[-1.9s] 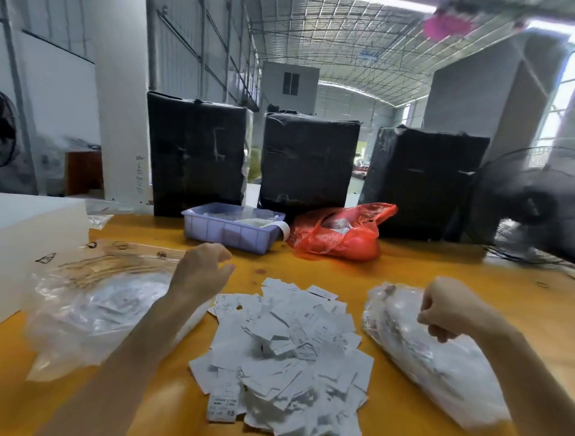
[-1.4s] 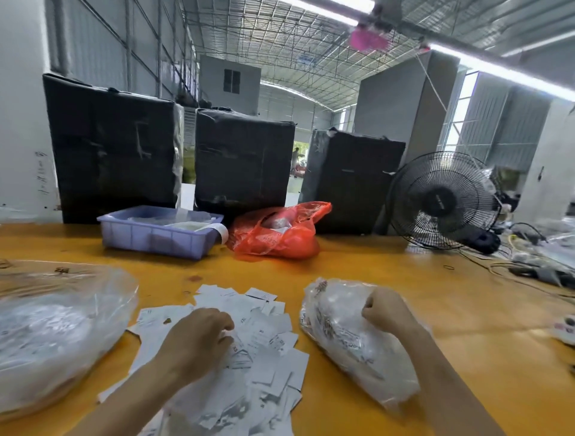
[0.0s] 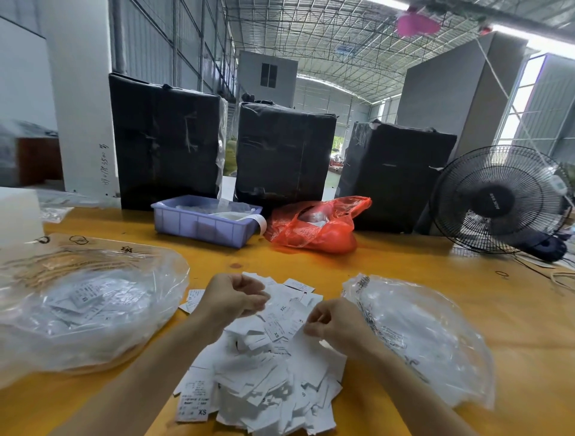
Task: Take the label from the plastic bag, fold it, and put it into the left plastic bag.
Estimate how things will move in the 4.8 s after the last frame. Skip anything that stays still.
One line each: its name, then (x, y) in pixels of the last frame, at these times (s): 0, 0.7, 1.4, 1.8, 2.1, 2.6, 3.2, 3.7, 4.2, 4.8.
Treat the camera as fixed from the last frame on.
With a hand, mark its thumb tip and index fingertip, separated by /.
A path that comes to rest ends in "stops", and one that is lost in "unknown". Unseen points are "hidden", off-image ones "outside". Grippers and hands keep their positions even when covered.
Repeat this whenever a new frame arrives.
white printed label: hidden (289, 299) (316, 285) (306, 288) (309, 288) (299, 295) (277, 317) (277, 303) (209, 279) hidden
left hand: (263, 304)/(262, 293) (268, 293)/(263, 291) (284, 298)/(278, 290) (296, 304)/(288, 294) (292, 300)/(286, 294) (289, 301)/(284, 295) (289, 291)/(292, 303) (282, 278)/(284, 288) (216, 265)/(211, 266) (130, 251)/(120, 247)
right hand: (302, 326)/(305, 328) (312, 304)/(298, 300) (305, 293)/(310, 287) (300, 286)/(304, 283) (304, 284)/(308, 282) (292, 294)/(298, 297) (282, 300)/(272, 301) (280, 307)/(285, 284) (294, 302)/(289, 297) (409, 318)/(407, 324)

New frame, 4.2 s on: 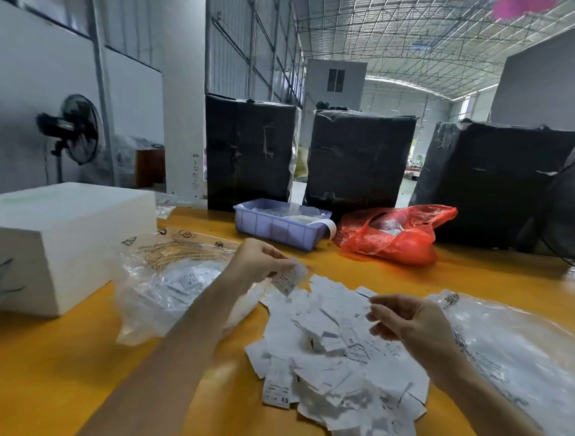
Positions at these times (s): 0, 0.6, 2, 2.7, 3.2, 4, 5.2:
left hand: (295, 265)/(290, 265) (223, 246)/(215, 242) (360, 330)/(363, 323) (363, 326)/(364, 318) (407, 328)/(399, 317) (365, 306)/(355, 306) (357, 292)/(342, 288)
right hand: (372, 310)/(367, 304) (510, 348)/(508, 354) (479, 347)/(502, 340) (525, 330)/(537, 326) (381, 331)/(386, 339) (385, 373)/(393, 354) (393, 307)/(384, 306)

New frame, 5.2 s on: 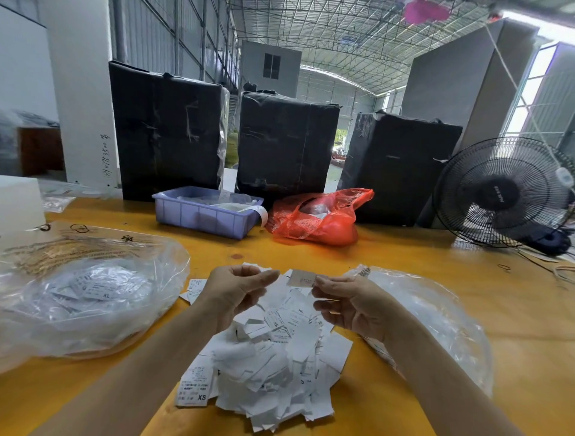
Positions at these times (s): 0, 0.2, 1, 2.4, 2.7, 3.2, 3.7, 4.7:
white printed label: (304, 280) (306, 284) (324, 275) (313, 276) (312, 276) (313, 278) (297, 299) (290, 299)
left hand: (279, 276)/(265, 274) (282, 285)/(279, 277) (286, 298)/(284, 285) (294, 295)/(280, 276) (294, 296)/(281, 276) (294, 292)/(281, 276) (294, 291)/(290, 287) (289, 286)/(284, 288)
right hand: (313, 286)/(305, 286) (311, 285)/(305, 287) (324, 272)/(315, 276) (308, 279)/(312, 280) (308, 281)/(311, 280) (308, 281)/(311, 281) (300, 292)/(293, 295) (298, 284)/(296, 284)

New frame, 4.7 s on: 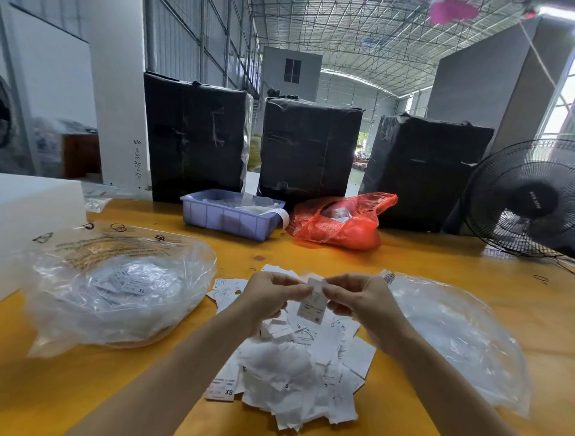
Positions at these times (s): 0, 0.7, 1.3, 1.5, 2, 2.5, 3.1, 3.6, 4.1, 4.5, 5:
left hand: (313, 288)/(308, 290) (116, 261)/(117, 262) (283, 268)/(277, 253) (336, 288)/(324, 283) (328, 299)/(323, 303) (317, 296)/(314, 291) (321, 298)/(318, 262) (292, 257)/(289, 260) (283, 257)/(278, 263) (292, 282)/(287, 287) (295, 286)/(290, 292)
right hand: (322, 287)/(320, 287) (424, 337)/(439, 330) (425, 299)/(435, 300) (381, 285)/(386, 288) (331, 284)/(330, 292) (321, 285)/(326, 295) (305, 310)/(317, 315) (311, 300)/(309, 299) (309, 325)/(293, 306) (342, 300)/(338, 300) (319, 363)/(300, 320)

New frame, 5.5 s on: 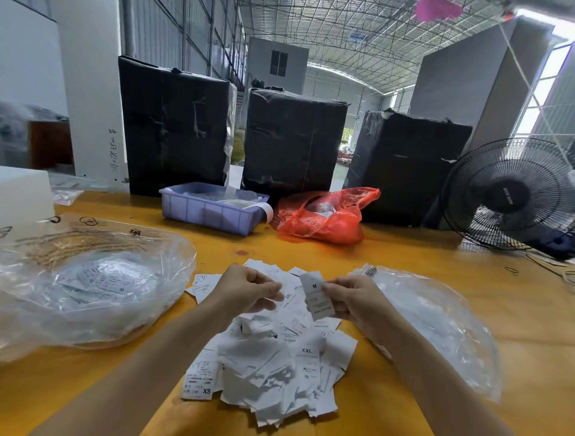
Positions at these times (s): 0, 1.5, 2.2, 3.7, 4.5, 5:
white printed size label: (317, 295) (321, 284) (312, 314) (291, 314) (243, 262) (123, 277)
left hand: (280, 284)/(277, 289) (304, 291)/(304, 294) (312, 303)/(312, 311) (302, 275)/(307, 290) (237, 261)/(237, 261) (84, 251)/(86, 248)
right hand: (321, 286)/(314, 290) (317, 285)/(309, 273) (309, 326)/(300, 270) (300, 288)/(299, 284) (313, 283)/(309, 283) (416, 315)/(425, 322)

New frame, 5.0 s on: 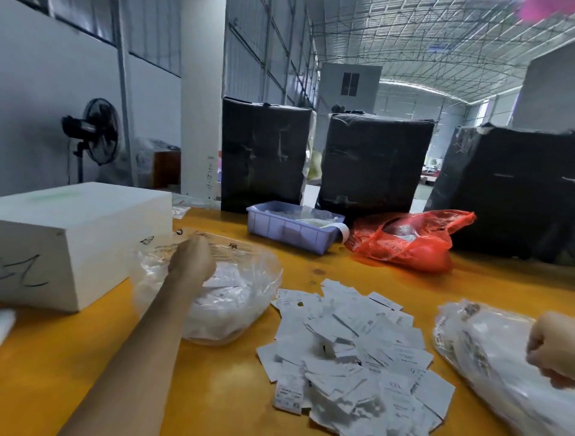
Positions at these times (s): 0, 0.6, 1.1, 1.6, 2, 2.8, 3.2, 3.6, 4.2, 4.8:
white printed label: hidden hidden hidden hidden hidden hidden (401, 324) (406, 317) (408, 326) (431, 309)
left hand: (197, 259)/(197, 257) (371, 329)/(369, 317) (412, 319)/(410, 323) (404, 322)/(387, 309) (383, 327)/(379, 323) (386, 311)/(376, 319) (377, 315)/(375, 319) (378, 324)/(379, 322) (381, 324)/(375, 312) (387, 311)/(381, 312)
right hand: (537, 370)/(550, 382) (521, 349)/(531, 359) (402, 353)/(403, 348) (400, 321)/(406, 328) (418, 318)/(411, 325) (377, 348)/(398, 339) (399, 322)/(403, 340) (393, 307)/(396, 308) (396, 316)/(399, 320) (418, 299)/(421, 300)

